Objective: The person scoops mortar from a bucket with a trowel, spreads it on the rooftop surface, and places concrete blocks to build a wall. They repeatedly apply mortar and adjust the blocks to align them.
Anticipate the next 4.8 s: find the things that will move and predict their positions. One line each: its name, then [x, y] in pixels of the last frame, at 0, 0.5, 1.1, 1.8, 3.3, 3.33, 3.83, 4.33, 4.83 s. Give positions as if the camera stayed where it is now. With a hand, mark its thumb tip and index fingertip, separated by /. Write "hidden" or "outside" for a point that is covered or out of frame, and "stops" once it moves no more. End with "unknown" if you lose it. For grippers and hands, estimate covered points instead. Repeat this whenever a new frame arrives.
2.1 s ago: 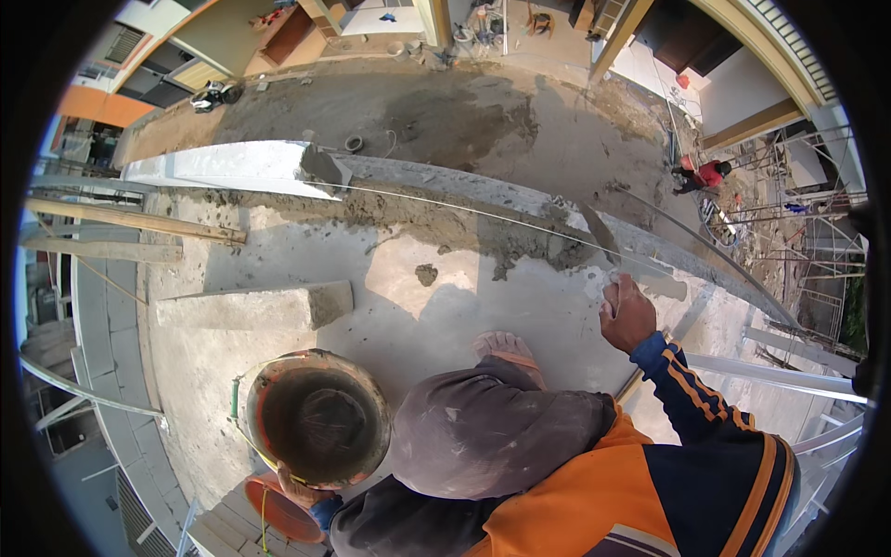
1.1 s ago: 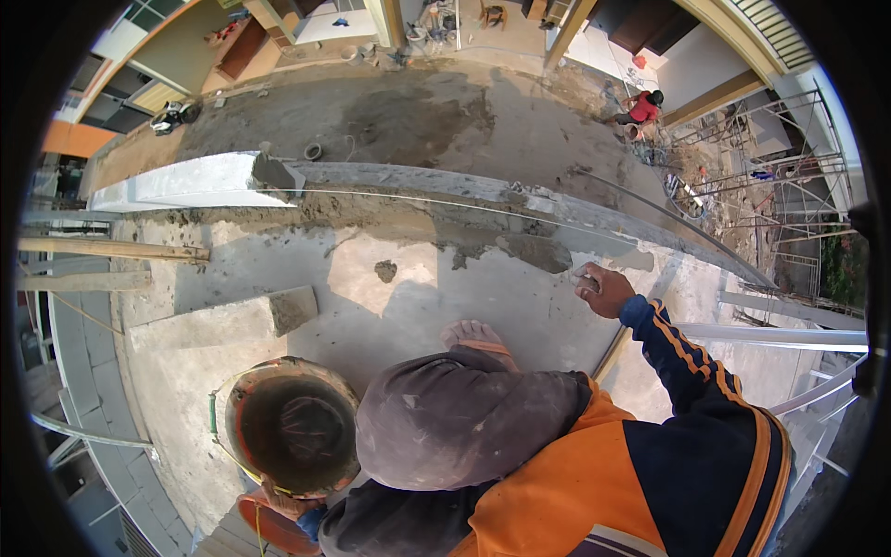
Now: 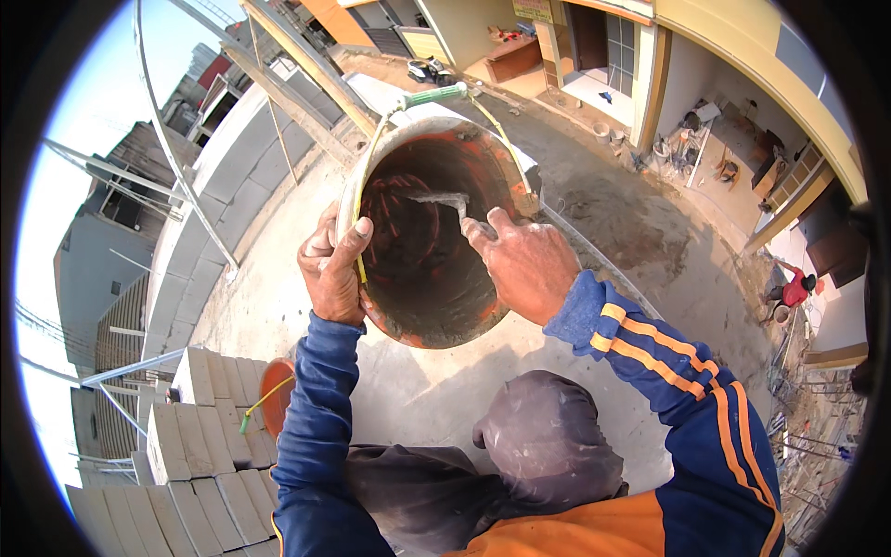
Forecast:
metal mortar trowel: [429, 199] [469, 242] [591, 205] [617, 360] [653, 367] [658, 371] [671, 353] [557, 256] [576, 294]
dark mortar-stained bucket with green grip: [434, 233] [485, 229] [559, 165] [647, 180] [588, 200] [588, 200] [588, 200] hidden hidden
left hand: [364, 218]/[365, 215] [422, 243]/[395, 265] [352, 149]/[375, 129] [429, 160]/[434, 157] [415, 374]/[412, 357] [415, 374]/[413, 357] [408, 378]/[406, 360] [392, 386]/[387, 368] [380, 385]/[376, 369]
right hand: [509, 269]/[479, 234] [500, 296]/[505, 293] [696, 312]/[644, 282] [644, 412]/[635, 399] [650, 401]/[649, 395] [656, 406]/[654, 401] [663, 395]/[677, 381] [556, 308]/[568, 289] [579, 337]/[585, 332]

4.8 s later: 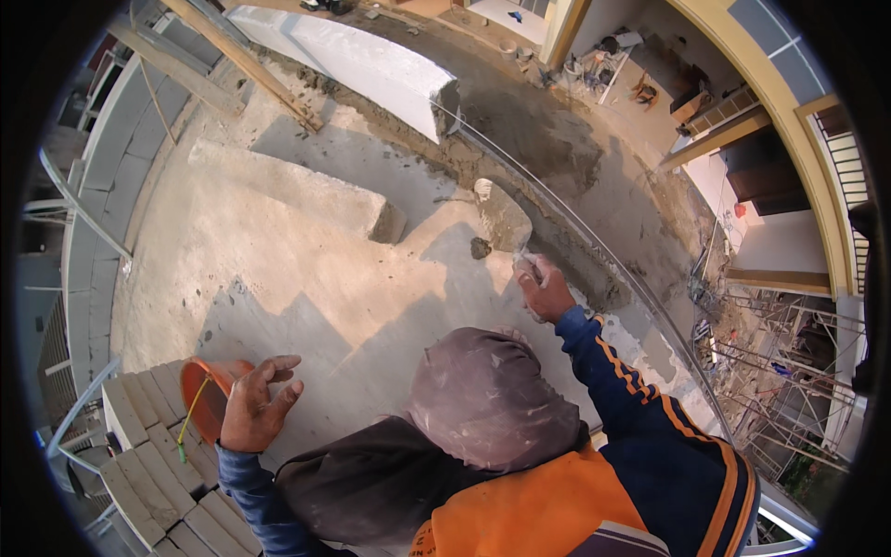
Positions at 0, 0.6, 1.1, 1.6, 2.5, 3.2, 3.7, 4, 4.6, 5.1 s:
metal mortar trowel: [507, 224] [487, 227] [399, 174] [261, 383] [250, 283] [219, 340] [193, 237] [270, 209] [297, 269] [210, 262]
faded pink-orange mortar bucket: hidden hidden outside outside outside outside outside [225, 427] [259, 381] [237, 422]
left hand: [304, 386]/[293, 362] [302, 373]/[292, 348] [287, 531]/[280, 530] [385, 544]/[400, 521] [552, 556]/[558, 549] outside outside [243, 402]/[225, 386] [291, 371]/[279, 366] [328, 383]/[328, 358]
right hand: [516, 274]/[519, 266] [515, 260]/[512, 259] [469, 211]/[451, 205] [297, 360]/[286, 347] [287, 244]/[276, 245] [261, 310]/[247, 301] [293, 246]/[268, 221] [375, 221]/[357, 189] [361, 314]/[358, 285] [248, 294]/[249, 277]

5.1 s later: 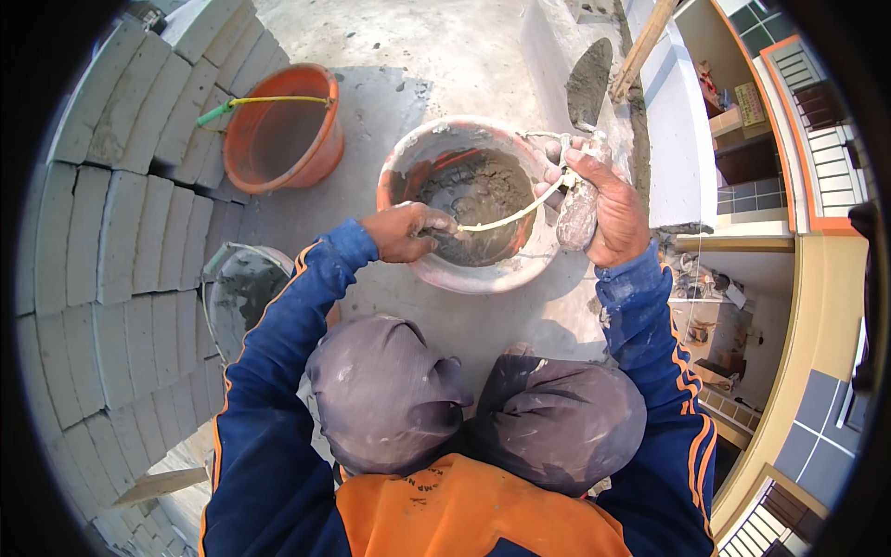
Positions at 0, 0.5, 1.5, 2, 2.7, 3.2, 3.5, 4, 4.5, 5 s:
metal mortar trowel: [588, 95] [574, 90] [538, 90] [529, 88] [509, 98] [547, 196] [527, 199] [497, 181] [505, 187] hidden
faded pink-orange mortar bucket: [471, 205] [460, 223] [451, 257] [440, 253] [444, 208] [479, 197] [476, 202] [485, 211] [482, 225] [473, 213]
left hand: [430, 249]/[457, 235] [448, 254]/[447, 246] [413, 269]/[423, 255] [416, 270]/[419, 260] [382, 165]/[380, 175] [462, 165]/[458, 162] [462, 152]/[455, 157] [468, 147]/[459, 155] [497, 162]/[489, 165] [499, 165]/[485, 157]
right hand: [577, 153]/[574, 140] [560, 125]/[554, 126] [513, 137]/[502, 137] [506, 132]/[496, 130] [552, 175]/[554, 162] [573, 250]/[586, 251] [546, 251]/[549, 243] [517, 238]/[527, 217] [519, 249]/[530, 206] [510, 210]/[517, 191]

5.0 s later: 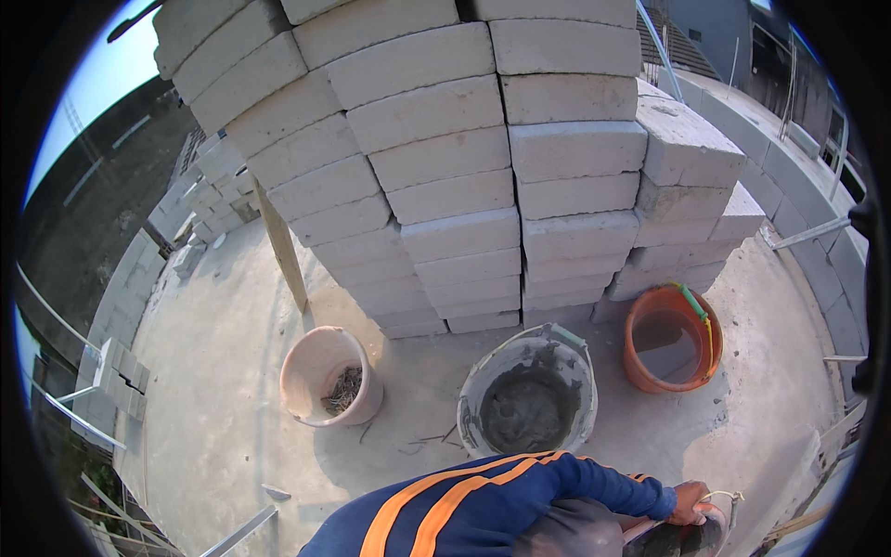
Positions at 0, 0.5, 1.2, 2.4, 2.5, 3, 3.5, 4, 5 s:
metal mortar trowel: hidden hidden outside outside [648, 552] outside outside outside [673, 535]
faded pink-orange mortar bucket: [678, 535] [695, 525] [654, 556] [662, 556] outside outside outside stops
right hand: [662, 540]/[676, 536] [651, 532]/[665, 527] outside outside outside outside outside outside outside

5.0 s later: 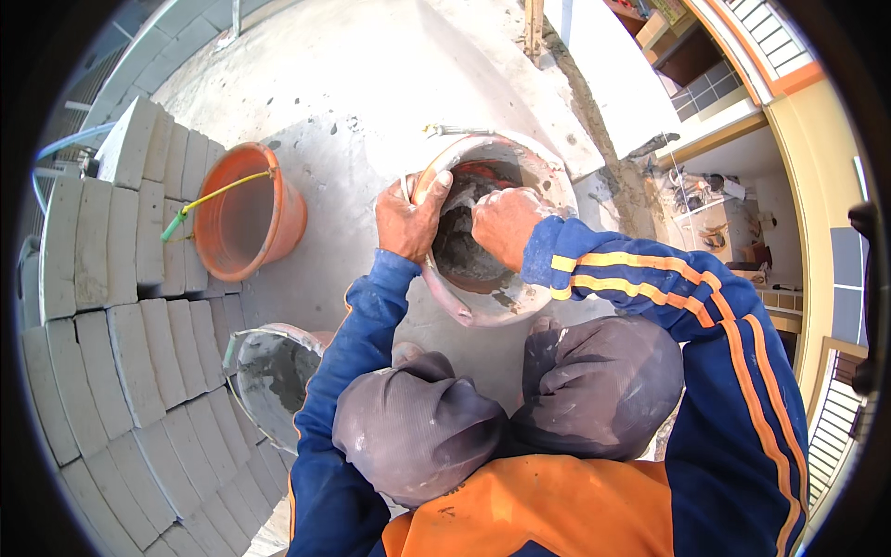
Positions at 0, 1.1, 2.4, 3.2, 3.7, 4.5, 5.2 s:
metal mortar trowel: [464, 202] [494, 279] [474, 277] [507, 253] [503, 228] [529, 227] [485, 219]
left hand: [443, 179]/[434, 188] [418, 194]/[412, 192] [414, 206]/[410, 204] [443, 190]/[435, 192] [444, 191]/[438, 192] [435, 193]/[427, 190] [429, 188]/[423, 187]
right hand: [505, 231]/[503, 221] [519, 300]/[524, 306] [506, 266]/[495, 284] [546, 281]/[557, 280] [544, 273]/[549, 270] [562, 261]/[570, 256] [520, 264]/[529, 263]

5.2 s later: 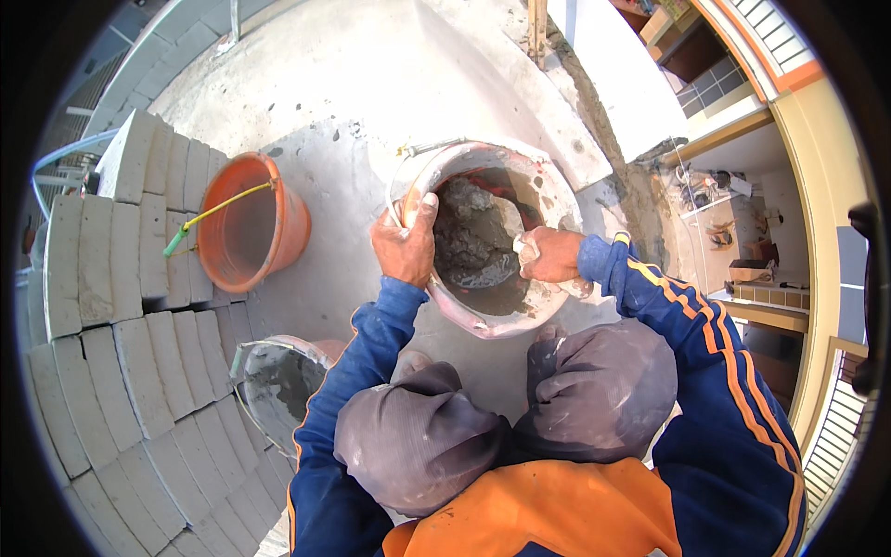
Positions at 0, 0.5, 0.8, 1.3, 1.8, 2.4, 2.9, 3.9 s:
metal mortar trowel: [490, 228] [495, 240] [483, 253] [520, 265] [506, 202] [511, 196] [536, 269] [498, 229]
left hand: [432, 201]/[426, 198] [430, 199]/[426, 197] [438, 206]/[431, 204] [441, 201]/[436, 199] [443, 206]/[437, 204] [459, 214]/[448, 205] [450, 202]/[444, 197] [402, 218]/[408, 207]
right hand: [525, 274]/[535, 272] [538, 279]/[542, 272] [516, 297]/[536, 291] [544, 280]/[557, 274] [535, 240]/[545, 235] [550, 212]/[551, 208] [548, 287]/[568, 283] [510, 269]/[513, 266]

